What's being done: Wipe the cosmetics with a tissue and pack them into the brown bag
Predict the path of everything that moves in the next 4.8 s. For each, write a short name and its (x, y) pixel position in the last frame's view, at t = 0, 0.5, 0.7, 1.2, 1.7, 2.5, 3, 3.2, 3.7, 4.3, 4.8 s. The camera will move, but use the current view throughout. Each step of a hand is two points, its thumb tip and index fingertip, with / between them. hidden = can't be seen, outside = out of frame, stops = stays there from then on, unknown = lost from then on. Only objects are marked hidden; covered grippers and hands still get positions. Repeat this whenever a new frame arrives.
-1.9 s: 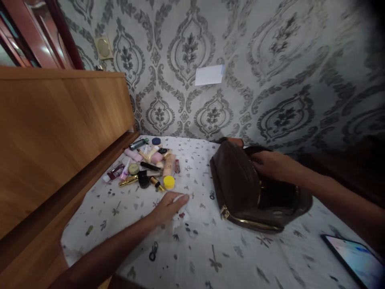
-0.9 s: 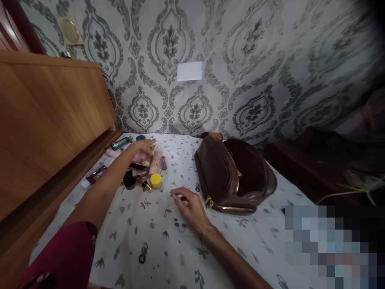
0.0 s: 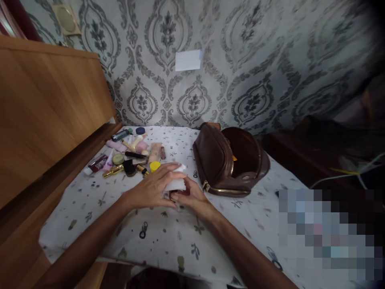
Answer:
white tissue: (176, 181) (163, 176) (163, 176) (159, 181) (158, 178) (177, 188) (166, 179) (166, 181) (176, 187) (168, 179) (176, 183)
square gold compact with black center: (177, 193) (170, 188) (174, 181) (173, 181) (168, 189) (173, 175) (170, 192) (174, 184) (176, 198) (180, 176) (182, 175)
left hand: (179, 208)/(185, 176) (174, 204)/(170, 170) (169, 185)/(172, 175) (160, 172)/(162, 170) (162, 175)/(164, 171) (175, 195)/(181, 190) (163, 175)/(171, 172) (166, 178)/(171, 169) (171, 189)/(181, 181) (165, 179)/(172, 170) (170, 187)/(179, 176)
right hand: (171, 195)/(170, 176) (173, 209)/(167, 177) (177, 196)/(172, 171) (185, 186)/(172, 178) (175, 192)/(165, 176) (168, 201)/(174, 175) (165, 210)/(167, 175) (170, 201)/(168, 180) (166, 209)/(166, 197) (196, 167)/(175, 175) (186, 174)/(180, 172)

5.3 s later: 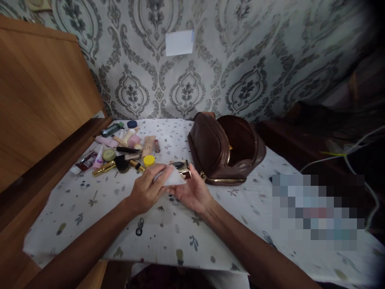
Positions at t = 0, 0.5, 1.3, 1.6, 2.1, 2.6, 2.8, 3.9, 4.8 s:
white tissue: (173, 177) (167, 173) (160, 163) (156, 166) (156, 167) (174, 177) (176, 178) (170, 172) (170, 172)
square gold compact with black center: (181, 169) (181, 167) (173, 174) (171, 172) (169, 181) (173, 191) (180, 172) (183, 164) (178, 164)
left hand: (168, 183)/(173, 165) (160, 177)/(169, 161) (171, 188)/(164, 151) (167, 185)/(161, 154) (156, 169)/(162, 154) (168, 186)/(183, 172) (171, 190)/(186, 177) (163, 180)/(173, 165) (164, 181)/(178, 168)
right hand: (188, 163)/(173, 163) (190, 167)/(181, 152) (183, 176)/(173, 162) (181, 177)/(171, 164) (173, 189)/(166, 167) (173, 183)/(166, 163) (183, 172)/(170, 163) (184, 170)/(180, 163) (176, 180)/(188, 147)

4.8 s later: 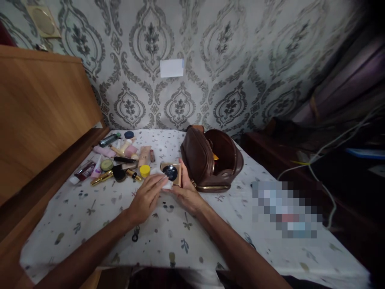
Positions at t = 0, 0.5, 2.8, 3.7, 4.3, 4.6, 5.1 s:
white tissue: (164, 181) (169, 176) hidden (172, 177) (199, 144) (200, 146) (201, 149)
square gold compact with black center: (171, 174) (171, 181) (162, 177) (181, 168) (247, 138) (232, 129) hidden
left hand: (159, 189)/(171, 178) (162, 178)/(172, 169) (163, 183)/(159, 176) (164, 181)/(179, 175) (194, 143)/(204, 141) (226, 158)/(227, 156) (219, 165)/(220, 164)
right hand: (169, 188)/(180, 158) (165, 187)/(165, 168) (178, 175)/(162, 184) (185, 169)/(177, 171) (261, 140)/(248, 147) (238, 129)/(238, 134) unknown

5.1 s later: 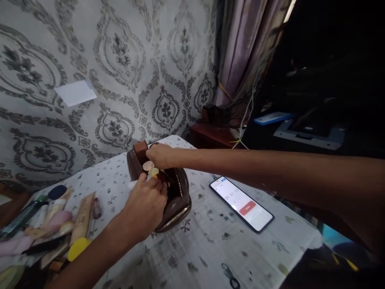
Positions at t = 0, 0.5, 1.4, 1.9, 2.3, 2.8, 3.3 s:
white tissue: (133, 185) (132, 185) (156, 189) (109, 222) (114, 230) (116, 233) (119, 236)
jar with orange-yellow lid: (154, 172) (154, 172) (154, 172) (149, 162) (142, 157) (143, 157) (145, 157)
left hand: (159, 196)/(163, 191) (160, 196)/(164, 190) (150, 190)/(162, 183) (108, 224)/(116, 213) (111, 227)/(117, 220) (114, 229)/(120, 223) (118, 231)/(124, 225)

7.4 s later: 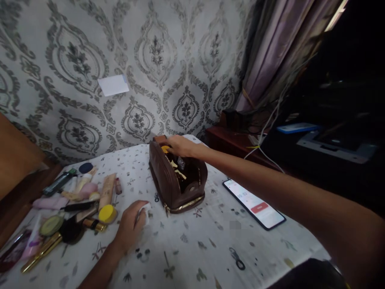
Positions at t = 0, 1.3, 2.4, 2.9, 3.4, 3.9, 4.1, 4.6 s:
white tissue: (145, 213) outside hidden (72, 253) hidden hidden hidden hidden
dark red bottle with white cap: (13, 252) outside outside (79, 250) (80, 270) (112, 201) (111, 206) (96, 217)
beige foundation bottle with black cap: (84, 214) (84, 214) (84, 214) (84, 214) (84, 214) (84, 214) (84, 214) (76, 212)
left hand: (144, 208)/(150, 205) outside/(2, 238) outside/(23, 224) (72, 233)/(85, 218) (86, 257)/(97, 235) (67, 223)/(69, 220) (80, 220)/(74, 220) (66, 224)/(66, 217)
right hand: (167, 152)/(165, 150) (105, 223)/(106, 204) (62, 267)/(69, 254) (87, 262)/(91, 244) (82, 280)/(84, 257) (114, 216)/(115, 196) (122, 218)/(116, 206) (105, 223)/(106, 215)

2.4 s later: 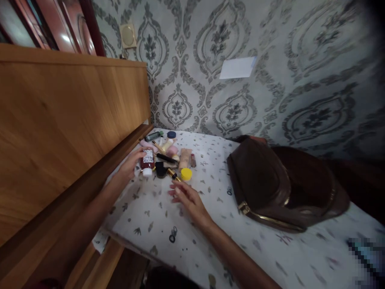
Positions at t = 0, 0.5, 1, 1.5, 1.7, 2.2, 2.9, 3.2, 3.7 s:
white tissue: hidden (173, 183) hidden hidden hidden hidden (177, 190) (177, 192) (179, 193)
dark red bottle with white cap: (147, 161) (192, 185) (191, 197) (205, 169) (195, 172) (197, 172) stops
beige foundation bottle with black cap: (168, 165) (168, 165) (168, 165) (168, 165) (168, 165) (173, 160) (194, 190) (193, 193) (194, 197)
left hand: (149, 154)/(151, 149) (180, 171)/(181, 168) (184, 192)/(195, 185) (164, 163)/(163, 162) (169, 167)/(164, 164) (169, 164)/(169, 159) (189, 184)/(194, 175) (186, 185)/(190, 177) (190, 189)/(193, 185)
right hand: (176, 187)/(172, 182) (190, 196)/(186, 187) (187, 203)/(183, 191) (200, 180)/(203, 167) (199, 186)/(195, 174) (201, 181)/(198, 176) (203, 196)/(194, 190) (201, 200)/(194, 192) (191, 205)/(190, 199)

